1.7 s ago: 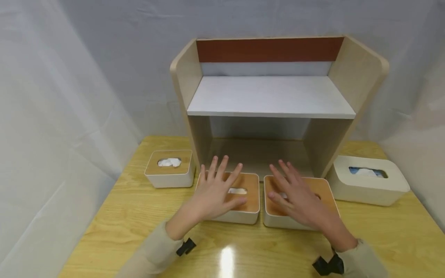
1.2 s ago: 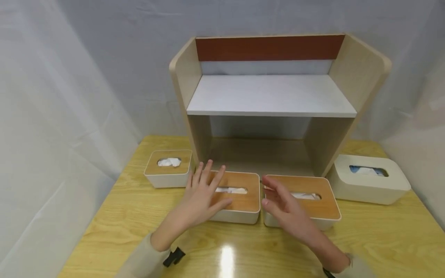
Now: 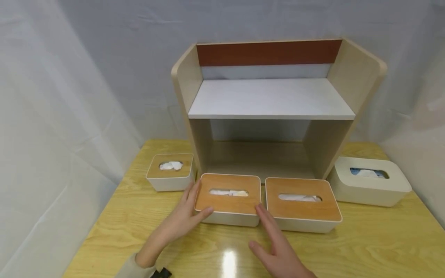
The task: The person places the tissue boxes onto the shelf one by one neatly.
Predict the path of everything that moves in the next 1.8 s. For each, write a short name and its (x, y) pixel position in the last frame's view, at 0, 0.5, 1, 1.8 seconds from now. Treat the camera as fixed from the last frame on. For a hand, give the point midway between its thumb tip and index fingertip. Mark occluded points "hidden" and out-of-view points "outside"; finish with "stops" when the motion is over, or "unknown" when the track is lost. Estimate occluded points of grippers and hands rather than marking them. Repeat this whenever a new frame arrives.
white tissue box with orange wooden lid: (229, 199) (228, 200) (227, 197) (231, 176)
left hand: (201, 190) (199, 191) (200, 189) (205, 172)
right hand: (245, 219) (248, 220) (246, 215) (247, 188)

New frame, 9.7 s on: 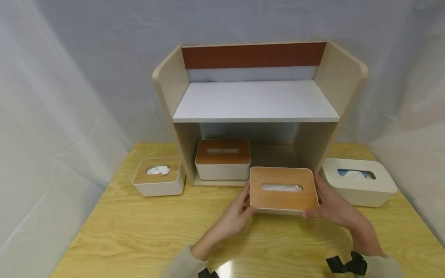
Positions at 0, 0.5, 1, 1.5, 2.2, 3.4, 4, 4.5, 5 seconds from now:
white tissue box with orange wooden lid: (284, 192) (282, 189) (282, 188) (282, 187) (283, 181) (281, 170) (281, 166) stops
left hand: (246, 190) (245, 187) (245, 188) (245, 193) (247, 192) (250, 193) (249, 190) (249, 190) (257, 191)
right hand: (297, 187) (294, 187) (294, 187) (296, 187) (298, 183) (301, 176) (298, 175) (292, 176) (291, 175)

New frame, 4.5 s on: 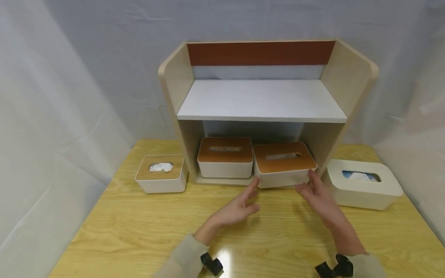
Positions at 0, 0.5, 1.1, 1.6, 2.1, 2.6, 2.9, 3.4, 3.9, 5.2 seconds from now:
left hand: (252, 189) (260, 191) (257, 181) (259, 181) (274, 186) (292, 189) (304, 190) (317, 187) (325, 185) (329, 187)
right hand: (296, 176) (294, 175) (293, 174) (294, 175) (304, 178) (327, 176) (349, 176) (379, 180) (375, 180) (376, 183)

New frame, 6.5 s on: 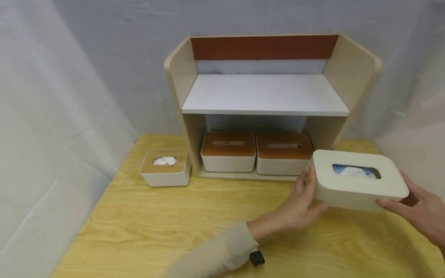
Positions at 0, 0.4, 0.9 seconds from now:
large cream tissue box: (358, 180) (338, 176) (315, 170)
left hand: (310, 182) (290, 178) (267, 172)
right hand: (371, 179) (356, 177) (335, 172)

